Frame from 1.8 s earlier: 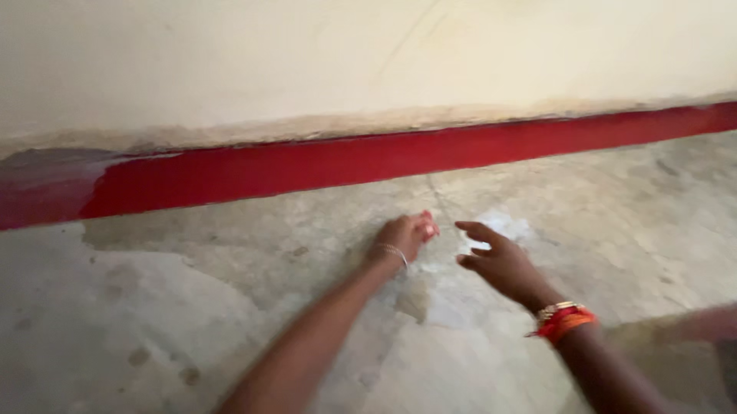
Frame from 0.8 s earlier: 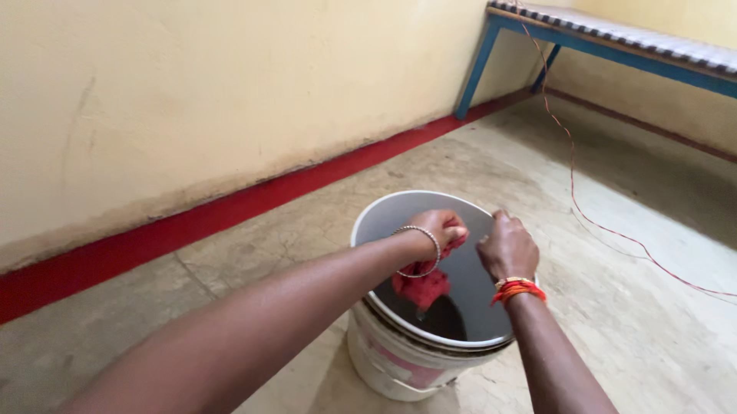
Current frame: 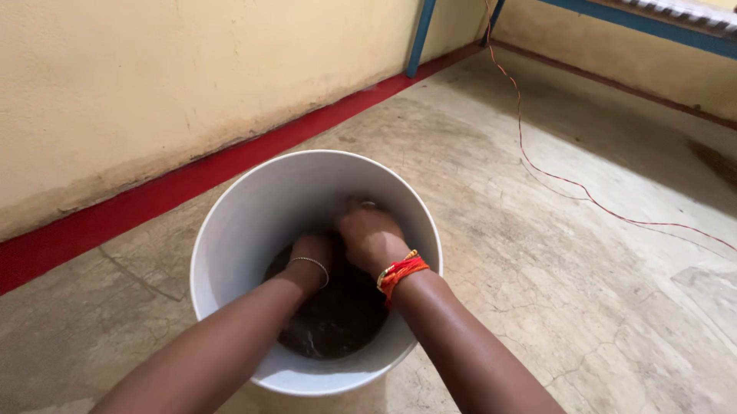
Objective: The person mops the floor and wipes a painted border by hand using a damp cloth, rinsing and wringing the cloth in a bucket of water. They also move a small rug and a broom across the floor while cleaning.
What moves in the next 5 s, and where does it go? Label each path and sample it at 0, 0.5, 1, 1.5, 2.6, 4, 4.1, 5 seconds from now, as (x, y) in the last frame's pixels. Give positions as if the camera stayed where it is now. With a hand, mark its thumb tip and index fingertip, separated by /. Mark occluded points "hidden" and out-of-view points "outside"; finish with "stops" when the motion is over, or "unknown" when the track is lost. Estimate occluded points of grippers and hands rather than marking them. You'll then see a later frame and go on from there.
red cloth: (342, 285) (328, 309) (399, 180) (411, 189) (374, 185) outside outside outside
left hand: (337, 264)/(337, 252) (349, 290)/(352, 284) (405, 135)/(408, 120) (406, 144)/(394, 150) (352, 148)/(361, 174) outside/(12, 334) outside outside
right hand: (353, 240)/(344, 230) (351, 227)/(354, 222) (416, 189)/(397, 204) (417, 164)/(371, 169) (372, 155)/(378, 178) (36, 356)/(68, 323) (32, 363)/(68, 332) outside

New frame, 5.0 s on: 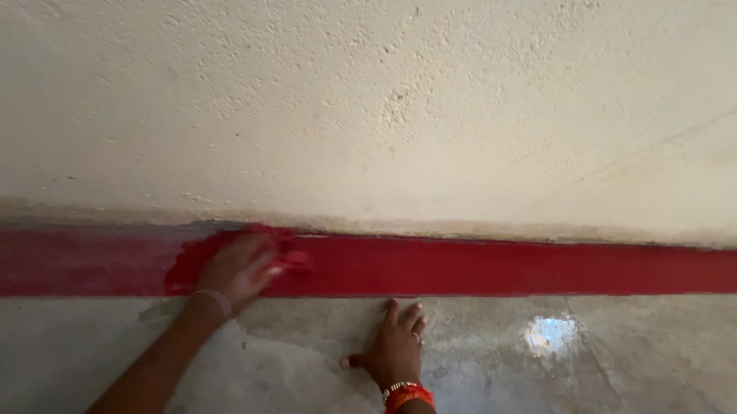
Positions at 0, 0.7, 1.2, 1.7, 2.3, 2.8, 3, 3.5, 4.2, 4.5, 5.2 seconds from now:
red cloth: (267, 253) (279, 257) (339, 265) (308, 294) (214, 300) (161, 287) (193, 281) (199, 308) (258, 323) (212, 312) (237, 232)
left hand: (274, 269)/(273, 245) (287, 271)/(301, 245) (335, 292)/(344, 260) (335, 331)/(330, 303) (248, 323)/(244, 294) (197, 295)/(198, 269) (238, 304)/(238, 277) (228, 315)/(226, 309) (226, 297)/(232, 281) (240, 345)/(249, 308) (246, 260)/(258, 240)
right hand: (344, 367)/(398, 299) (340, 369)/(394, 299) (340, 367)/(394, 298) (363, 365)/(389, 293) (380, 369)/(393, 302) (382, 371)/(393, 300) (383, 373)/(392, 302) (393, 355)/(406, 310) (354, 334)/(368, 302) (257, 367)/(286, 311) (216, 398)/(274, 282)

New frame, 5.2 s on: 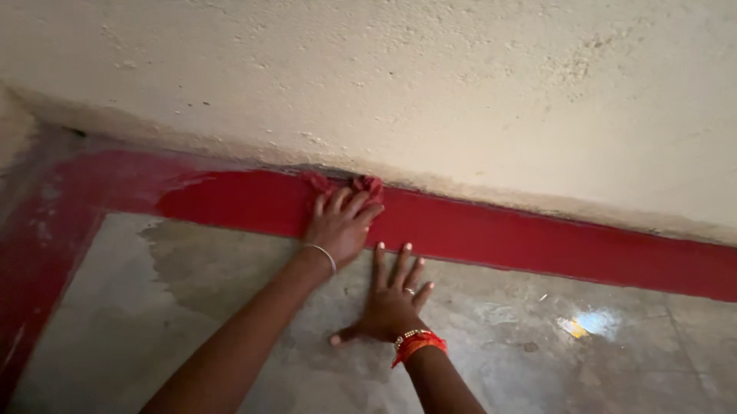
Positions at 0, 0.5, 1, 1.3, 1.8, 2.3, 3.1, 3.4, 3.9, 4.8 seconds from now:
red cloth: (349, 193) (74, 170) (47, 153) (113, 173) (48, 143) (27, 159) (46, 160) (95, 214) (171, 250) (115, 217)
left hand: (355, 222)/(367, 203) (131, 181)/(123, 157) (95, 170)/(106, 148) (127, 200)/(136, 175) (75, 172)/(53, 136) (68, 175)/(28, 157) (64, 192)/(50, 156) (131, 228)/(106, 202) (118, 226)/(115, 204) (164, 209)/(145, 181)
right hand: (331, 350)/(383, 247) (249, 304)/(261, 220) (248, 308)/(261, 209) (249, 312)/(262, 207) (246, 308)/(260, 206) (241, 312)/(259, 208) (245, 312)/(260, 207) (250, 302)/(263, 207) (260, 308)/(293, 208) (291, 305)/(334, 207)

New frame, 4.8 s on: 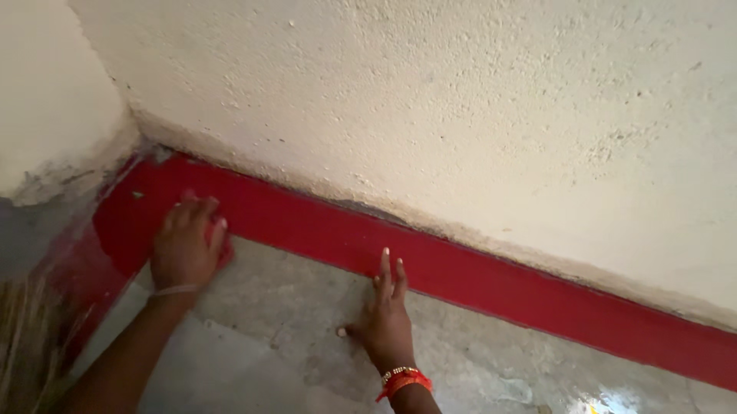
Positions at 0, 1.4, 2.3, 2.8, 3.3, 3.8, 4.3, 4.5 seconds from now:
red cloth: (205, 233) (207, 230) (122, 238) (136, 245) (314, 302) (105, 238) (471, 400) (462, 356)
left hand: (243, 231)/(232, 205) (240, 230)/(231, 210) (141, 235)/(118, 217) (156, 246)/(168, 238) (329, 307)/(334, 271) (132, 253)/(115, 226) (476, 376)/(489, 355) (486, 370)/(487, 340)
right hand: (338, 335)/(388, 250) (441, 332)/(440, 292) (284, 352)/(300, 271) (342, 365)/(351, 279) (375, 326)/(377, 279) (381, 355)/(412, 301) (491, 365)/(503, 329) outside/(606, 399)

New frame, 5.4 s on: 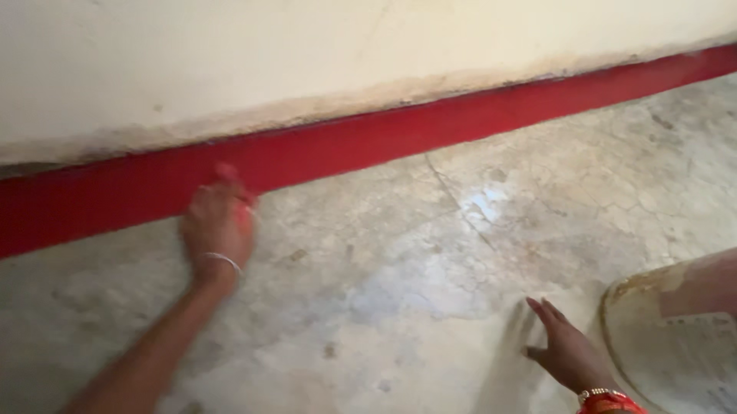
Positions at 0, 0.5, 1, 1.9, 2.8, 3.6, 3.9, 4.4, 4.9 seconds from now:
red cloth: (230, 198) (517, 247) (338, 245) (95, 305) (286, 248) outside stops
white plastic bucket: (679, 334) (679, 334) (679, 334) (679, 334) (679, 334) (679, 334) outside (655, 169) (530, 155)
left hand: (254, 212)/(254, 198) (513, 252)/(516, 232) (334, 256)/(332, 244) (144, 297)/(124, 284) (304, 241)/(287, 225) (687, 246)/(671, 246) outside outside/(709, 310) (715, 251)/(691, 243)
right hand: (517, 348)/(523, 290) (513, 364)/(552, 285) (509, 345)/(555, 287) (447, 330)/(490, 279) (526, 370)/(529, 301) outside outside outside outside

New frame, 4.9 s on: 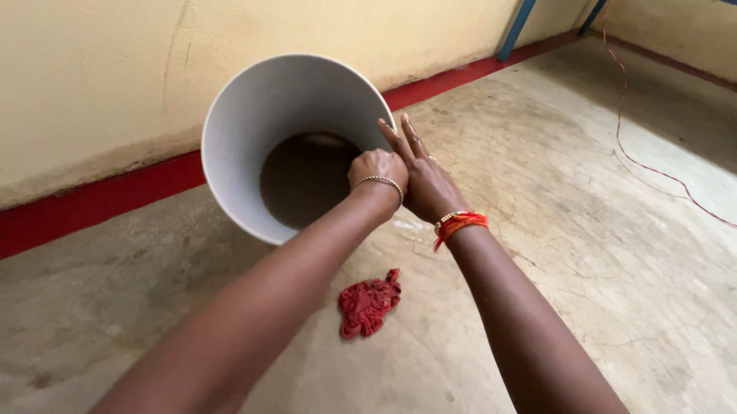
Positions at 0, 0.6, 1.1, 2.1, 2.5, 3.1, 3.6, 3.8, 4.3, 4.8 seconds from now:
red cloth: (368, 304) (368, 304) (368, 304) (456, 246) (366, 265) (419, 316) (559, 355) (409, 319) (424, 337) (393, 295)
white plastic bucket: (299, 152) (313, 144) (364, 162) (376, 161) (397, 170) (538, 206) stops
left hand: (392, 175)/(387, 176) (400, 145)/(373, 159) (403, 169)/(364, 169) (311, 170)/(288, 148) (400, 175)/(391, 139) (399, 280)/(416, 247) (370, 331)/(369, 306) (356, 335)/(350, 315) (399, 312)/(393, 283) (416, 321)/(412, 288)
right hand: (387, 182)/(380, 121) (382, 163)/(404, 144) (394, 258)/(433, 222) (438, 256)/(441, 241) (362, 279)/(362, 259) (406, 308)/(406, 288) (548, 362)/(551, 340) (412, 323)/(409, 304) (541, 360)/(549, 342) (565, 360)/(563, 345)

